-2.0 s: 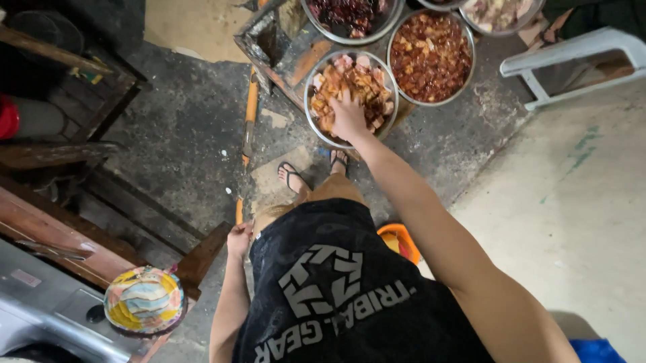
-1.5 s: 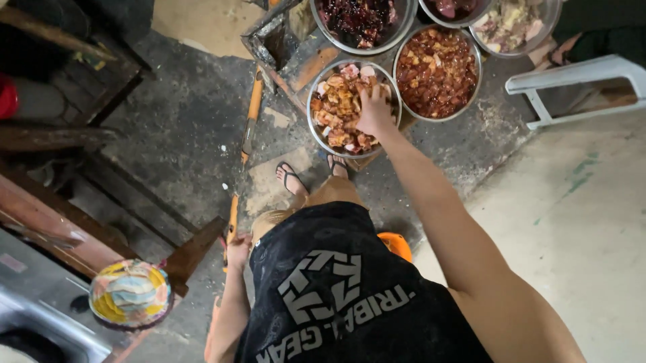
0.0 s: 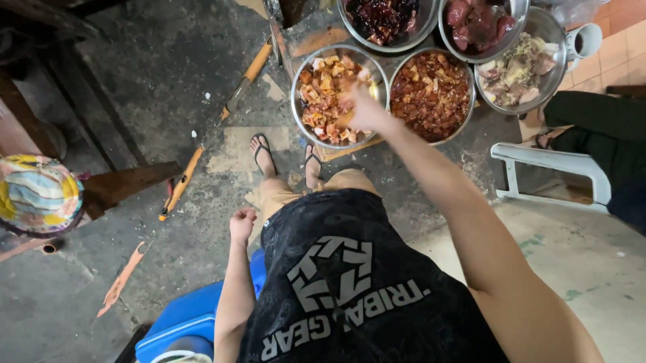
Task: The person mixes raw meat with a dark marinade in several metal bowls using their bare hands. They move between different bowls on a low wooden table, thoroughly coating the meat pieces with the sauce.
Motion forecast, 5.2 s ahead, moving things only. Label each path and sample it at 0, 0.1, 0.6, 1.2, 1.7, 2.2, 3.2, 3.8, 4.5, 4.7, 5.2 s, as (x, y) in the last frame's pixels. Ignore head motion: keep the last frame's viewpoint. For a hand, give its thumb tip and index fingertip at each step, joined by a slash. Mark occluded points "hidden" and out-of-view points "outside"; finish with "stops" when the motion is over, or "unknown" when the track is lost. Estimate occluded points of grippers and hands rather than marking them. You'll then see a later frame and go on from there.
left hand: (254, 209)/(253, 211) (256, 210)/(255, 212) (257, 215)/(255, 217) (259, 207)/(257, 209) (259, 213)/(258, 216) (251, 209)/(249, 212) (251, 208)/(249, 212) (251, 209)/(249, 211) (249, 206)/(247, 209) (237, 201)/(237, 204) (210, 185)/(210, 187)
right hand: (338, 134)/(345, 96) (332, 139)/(341, 98) (356, 142)/(352, 105) (336, 134)/(330, 110) (324, 133)/(319, 107) (324, 117)/(312, 95) (346, 103)/(346, 80) (347, 107)/(354, 86) (333, 130)/(328, 101) (333, 123)/(331, 105) (324, 113)/(321, 99)

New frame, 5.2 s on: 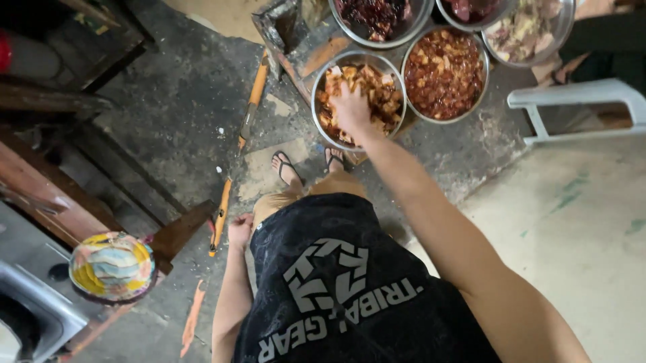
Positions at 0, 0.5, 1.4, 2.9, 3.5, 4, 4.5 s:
left hand: (253, 215)/(252, 217) (233, 209)/(231, 209) (238, 205)/(234, 203) (294, 226)/(294, 228) (302, 226)/(301, 228) stops
right hand: (342, 119)/(336, 106) (371, 117)/(374, 101) (342, 136)/(343, 107) (366, 139)/(364, 110) (357, 118)/(354, 103) (354, 119)/(345, 112) (364, 104)/(366, 89)

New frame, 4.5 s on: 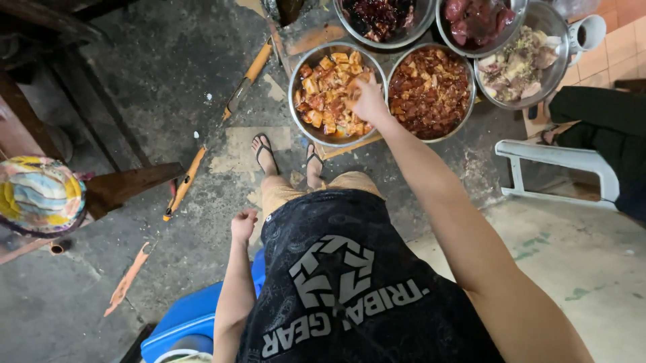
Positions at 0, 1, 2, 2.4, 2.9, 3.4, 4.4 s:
right hand: (345, 104)/(351, 90) (332, 120)/(327, 105) (331, 100)/(322, 89) (340, 98)/(338, 78) (343, 110)/(345, 85) (345, 132)/(353, 95) (322, 134)/(320, 109)

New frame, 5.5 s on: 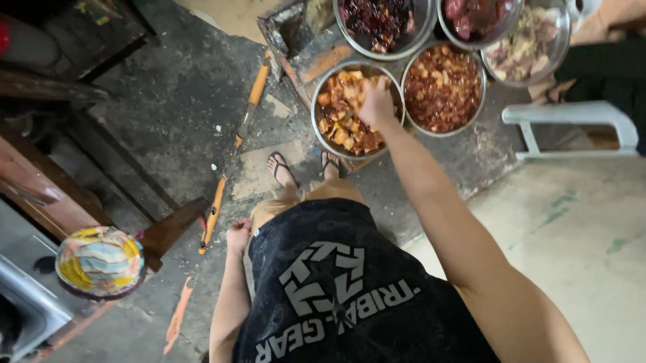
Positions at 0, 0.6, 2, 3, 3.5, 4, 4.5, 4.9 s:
left hand: (252, 218)/(251, 221) (231, 201)/(230, 200) (245, 216)/(243, 216) (294, 228)/(293, 230) (297, 225)/(295, 227) (294, 225)/(293, 228) (296, 224)/(294, 224) (303, 224)/(302, 227)
right hand: (357, 110)/(364, 94) (360, 129)/(374, 107) (344, 115)/(339, 100) (360, 100)/(356, 95) (364, 115)/(348, 95) (348, 125)/(347, 115) (343, 135)/(339, 128) (340, 140)/(335, 137)

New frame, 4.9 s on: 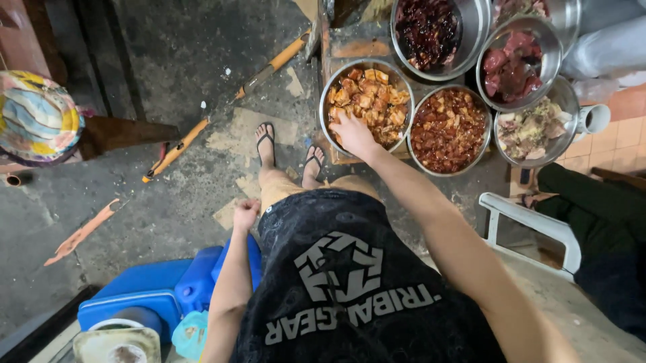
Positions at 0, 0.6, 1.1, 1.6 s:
right hand: (336, 133)/(333, 127) (341, 134)/(340, 130) (358, 145)/(354, 136) (366, 124)/(369, 96)

